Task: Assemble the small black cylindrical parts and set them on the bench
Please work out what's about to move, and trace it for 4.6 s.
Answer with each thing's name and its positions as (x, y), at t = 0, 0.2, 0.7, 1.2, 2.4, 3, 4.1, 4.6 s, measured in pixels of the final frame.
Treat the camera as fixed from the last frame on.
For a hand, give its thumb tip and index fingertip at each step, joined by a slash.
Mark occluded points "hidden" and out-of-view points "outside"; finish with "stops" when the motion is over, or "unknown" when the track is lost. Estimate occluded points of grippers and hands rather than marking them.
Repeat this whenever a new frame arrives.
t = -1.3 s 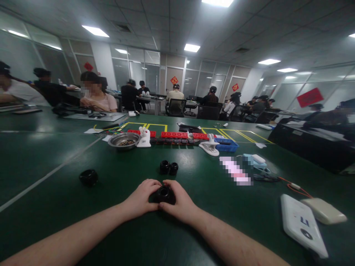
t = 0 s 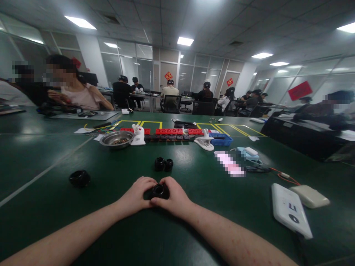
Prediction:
right hand: (154, 201)/(159, 185) (157, 201)/(158, 180) (154, 202)/(159, 180) (156, 200)/(157, 186) (155, 202)/(161, 182) (160, 196)/(159, 185) (158, 198)/(158, 180) (157, 201)/(158, 182)

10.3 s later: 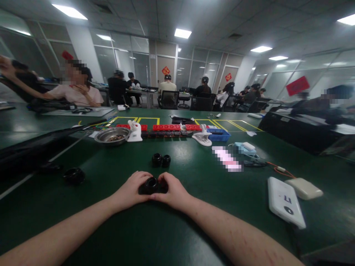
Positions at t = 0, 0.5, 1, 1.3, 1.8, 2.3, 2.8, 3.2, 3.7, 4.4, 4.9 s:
right hand: (151, 198)/(159, 183) (150, 197)/(155, 181) (151, 196)/(154, 179) (150, 196)/(156, 177) (153, 193)/(154, 179) (154, 196)/(155, 177) (154, 194)/(156, 177) (151, 199)/(154, 177) (150, 201)/(155, 177) (149, 198)/(153, 182) (154, 197)/(154, 180)

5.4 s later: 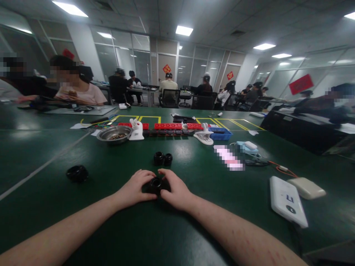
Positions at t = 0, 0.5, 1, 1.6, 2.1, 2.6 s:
left hand: (155, 196)/(157, 182) (156, 196)/(157, 181) (156, 195)/(157, 183) (157, 194)/(157, 184) (155, 201)/(160, 186) (156, 202)/(160, 190)
right hand: (160, 191)/(158, 172) (160, 189)/(160, 166) (156, 192)/(160, 165) (154, 189)/(161, 166) (156, 191)/(158, 169) (156, 197)/(153, 179)

